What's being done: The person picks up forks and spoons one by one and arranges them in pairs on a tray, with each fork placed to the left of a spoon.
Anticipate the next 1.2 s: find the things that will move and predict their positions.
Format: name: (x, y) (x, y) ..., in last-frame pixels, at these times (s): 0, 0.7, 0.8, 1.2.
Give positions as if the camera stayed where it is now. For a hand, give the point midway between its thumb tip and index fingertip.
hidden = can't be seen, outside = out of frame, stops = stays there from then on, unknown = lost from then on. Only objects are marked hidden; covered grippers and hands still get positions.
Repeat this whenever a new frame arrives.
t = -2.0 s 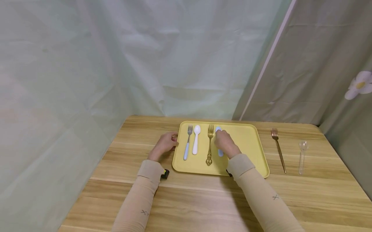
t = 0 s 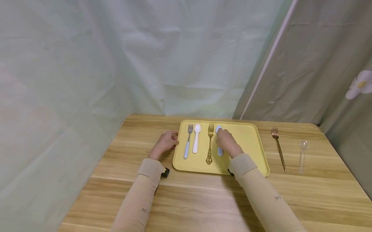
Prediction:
right hand: (214, 137) (217, 135) (217, 135) (222, 132)

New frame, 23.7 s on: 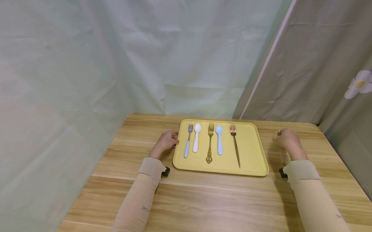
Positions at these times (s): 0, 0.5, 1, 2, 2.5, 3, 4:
clear plastic spoon: (281, 148) (274, 146) (266, 145) (251, 143) (247, 142) stops
right hand: (274, 135) (265, 134) unknown

